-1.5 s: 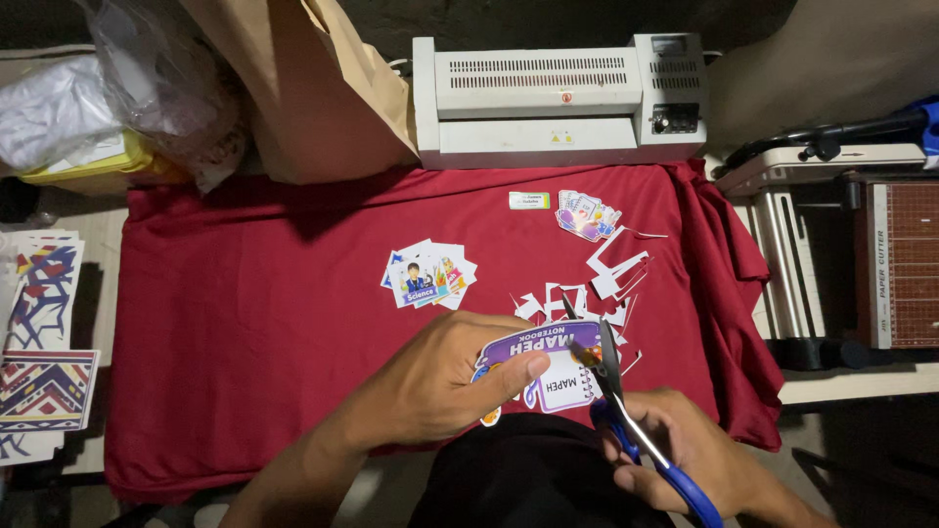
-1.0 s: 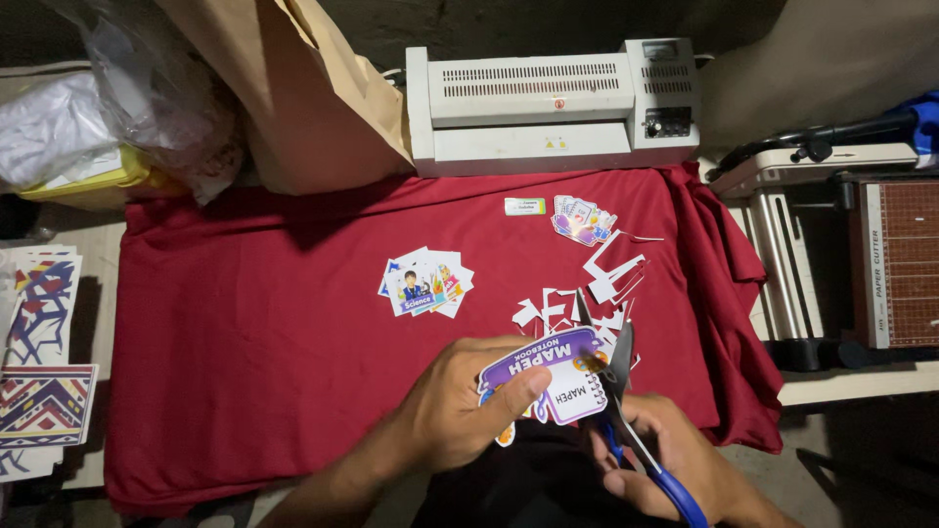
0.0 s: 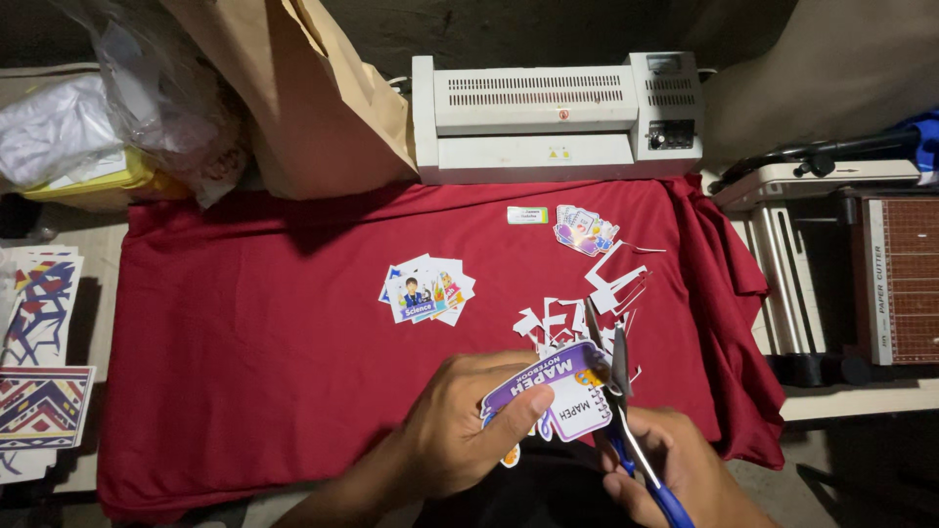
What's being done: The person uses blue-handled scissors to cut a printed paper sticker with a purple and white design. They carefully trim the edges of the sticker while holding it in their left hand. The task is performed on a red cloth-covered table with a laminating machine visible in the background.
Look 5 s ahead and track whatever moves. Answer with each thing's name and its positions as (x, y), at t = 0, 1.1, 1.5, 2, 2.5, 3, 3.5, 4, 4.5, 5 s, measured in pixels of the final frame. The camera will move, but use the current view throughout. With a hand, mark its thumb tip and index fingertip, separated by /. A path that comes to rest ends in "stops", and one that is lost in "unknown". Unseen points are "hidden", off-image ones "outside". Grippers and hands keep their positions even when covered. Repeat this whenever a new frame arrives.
blue-handled scissors: (619, 414) (637, 428) (635, 428) (628, 419) (613, 413) (607, 393) (609, 391) (616, 400) (629, 428) (630, 413)
purple and white MAPEH sticker: (552, 395) (538, 398) (547, 407) (554, 399) (562, 396) (600, 420) (608, 423) (591, 435) (568, 450) (549, 433)
left hand: (546, 392)/(547, 406) (534, 389)/(499, 419) (540, 400)/(516, 422) (556, 399)/(557, 410) (572, 367)/(559, 373) (583, 386)/(555, 403) (594, 390)/(565, 405) (578, 395)/(535, 407) (565, 416)/(540, 420) (537, 398)/(499, 409)
right hand: (615, 487)/(610, 467) (667, 498)/(666, 481) (658, 506)/(652, 480) (636, 498)/(628, 468) (607, 485)/(608, 460) (588, 477)/(574, 438) (593, 478)/(596, 439) (611, 475)/(595, 457) (649, 501)/(649, 482) (650, 491)/(649, 471)

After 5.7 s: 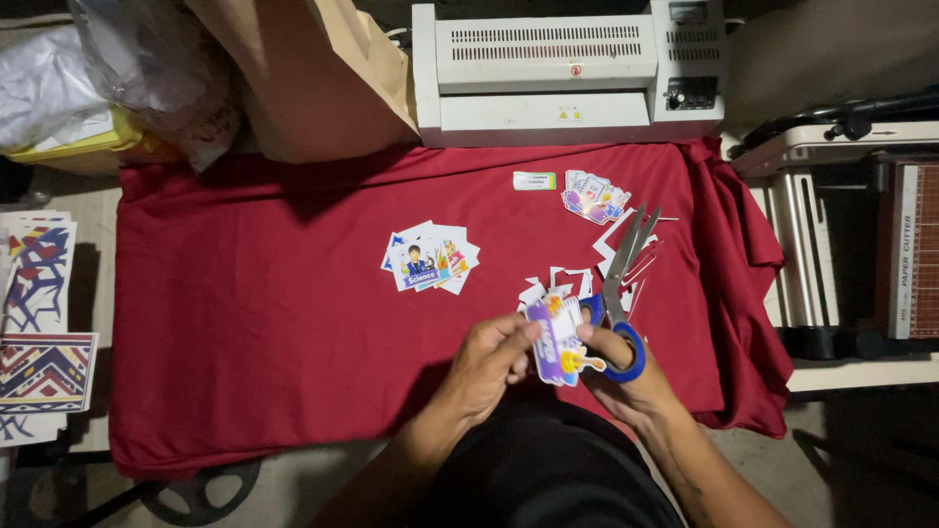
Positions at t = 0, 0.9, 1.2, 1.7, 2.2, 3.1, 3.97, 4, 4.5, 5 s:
blue-handled scissors: (613, 293) (681, 218) (661, 216) (671, 287) (680, 284) stops
purple and white MAPEH sticker: (559, 339) (598, 233) (602, 189) stops
bunch of white paper scraps: (572, 287) (572, 287) (572, 287) (572, 287) (572, 287) (593, 300) (582, 315) (582, 318) (563, 307) (660, 265)
left hand: (534, 326)/(545, 340) (520, 343)/(528, 340) (491, 348)/(492, 346) (503, 383)/(502, 335) (529, 358)/(535, 314) (528, 350)/(531, 312) (535, 358)/(537, 305) (537, 357)/(541, 304) (529, 327)/(525, 288) (589, 358)/(596, 348)
right hand: (587, 327)/(571, 317) (632, 243)/(632, 236) (631, 231)/(648, 237) (642, 313)/(657, 308) (662, 314)/(691, 302) (559, 304)/(599, 242) (565, 385)/(577, 301) (563, 380)/(576, 295) (564, 329)/(561, 309) (632, 246)/(629, 243)

